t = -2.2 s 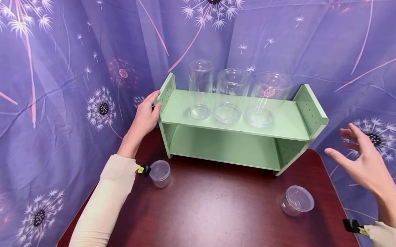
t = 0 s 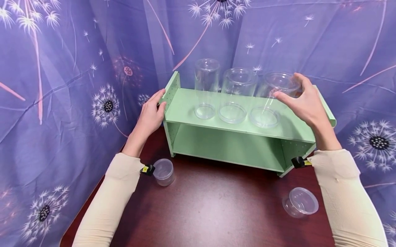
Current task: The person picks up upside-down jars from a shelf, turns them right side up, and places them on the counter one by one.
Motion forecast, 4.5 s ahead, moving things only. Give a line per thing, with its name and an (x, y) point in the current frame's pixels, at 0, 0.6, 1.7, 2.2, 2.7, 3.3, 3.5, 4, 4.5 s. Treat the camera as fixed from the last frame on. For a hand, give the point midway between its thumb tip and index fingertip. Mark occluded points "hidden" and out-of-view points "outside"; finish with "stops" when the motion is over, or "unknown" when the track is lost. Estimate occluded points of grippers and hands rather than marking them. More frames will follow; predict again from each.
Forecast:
wide clear plastic jar: (273, 100) (274, 101) (282, 105) (294, 113) (306, 135) (303, 165) (296, 171) (276, 180) (265, 179)
left hand: (167, 95) (167, 95) (167, 94) (167, 94) (167, 94) (167, 94) (167, 94) (167, 95) (157, 109)
right hand: (288, 82) (285, 85) (297, 89) (311, 100) (326, 125) (325, 156) (319, 165) (297, 174) (289, 174)

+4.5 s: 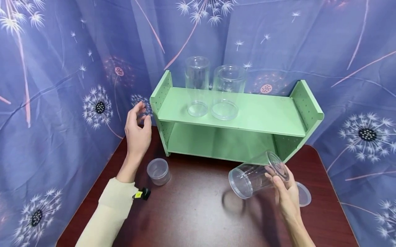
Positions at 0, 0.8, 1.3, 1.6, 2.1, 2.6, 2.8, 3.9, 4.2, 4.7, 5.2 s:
wide clear plastic jar: (257, 175) (246, 173) (240, 174) (237, 174) (231, 176) (229, 177) (228, 176) (214, 172) (209, 171) (201, 172) (197, 174)
left hand: (147, 109) (192, 155) (205, 173) (211, 179) (215, 182) (216, 182) (216, 181) (194, 170) (194, 168) (187, 167) (186, 170)
right hand: (280, 169) (269, 169) (266, 169) (262, 169) (255, 171) (253, 172) (252, 172) (276, 167) (297, 157) (327, 136) (330, 112)

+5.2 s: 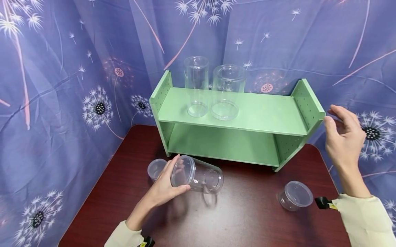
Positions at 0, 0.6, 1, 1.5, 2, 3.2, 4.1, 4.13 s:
wide clear plastic jar: (197, 175) (195, 178) (195, 176) (192, 171) (190, 172) (188, 174) stops
left hand: (186, 170) (186, 172) (189, 169) (189, 160) (190, 163) (188, 166) (185, 151) (185, 149)
right hand: (331, 112) (321, 107) stops

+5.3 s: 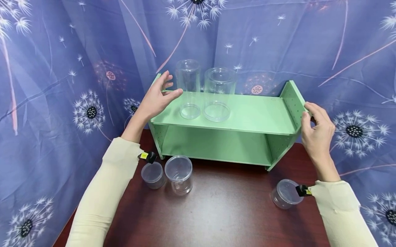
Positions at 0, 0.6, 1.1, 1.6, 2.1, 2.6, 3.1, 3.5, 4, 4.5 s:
tall narrow clear plastic jar: (189, 89) (189, 89) (189, 89) (189, 89) (187, 90) (181, 94) (176, 102) (174, 112) (177, 127) (185, 142)
left hand: (177, 80) (183, 68) (186, 66) (188, 65) (188, 67) (179, 70) (172, 78) (168, 89) (170, 104) (176, 122)

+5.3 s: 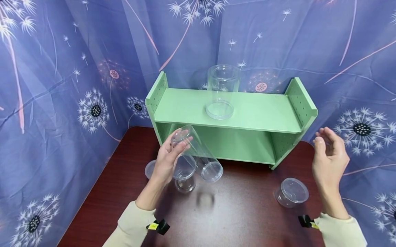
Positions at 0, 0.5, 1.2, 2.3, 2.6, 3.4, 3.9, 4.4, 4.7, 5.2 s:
tall narrow clear plastic jar: (197, 154) (202, 156) (209, 158) (220, 164) (220, 165) (226, 167) (237, 166) (246, 166) (252, 166) (264, 166)
left hand: (184, 135) (187, 138) (193, 139) (197, 146) (197, 147) (193, 144) (171, 129) (141, 110) (131, 101) (138, 89)
right hand: (324, 132) (295, 155) (256, 173) (238, 180) (239, 180) (247, 179) (258, 178) (270, 175) (277, 174) (293, 171)

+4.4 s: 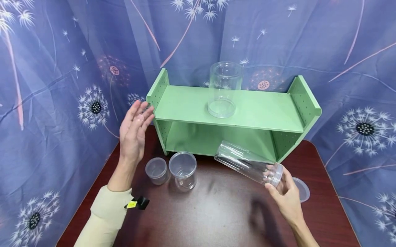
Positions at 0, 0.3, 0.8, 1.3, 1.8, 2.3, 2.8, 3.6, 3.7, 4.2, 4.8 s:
tall narrow clear plastic jar: (248, 165) (254, 165) (266, 165) (272, 166) (284, 165) (294, 158) (284, 165) (273, 180) (272, 180) (271, 184) (271, 185)
left hand: (142, 108) (132, 98) (139, 87) (154, 89) (155, 91) stops
right hand: (272, 175) (279, 173) (296, 171) (303, 172) (313, 167) (320, 157) (301, 159) (281, 171) (281, 172) (278, 176) (278, 177)

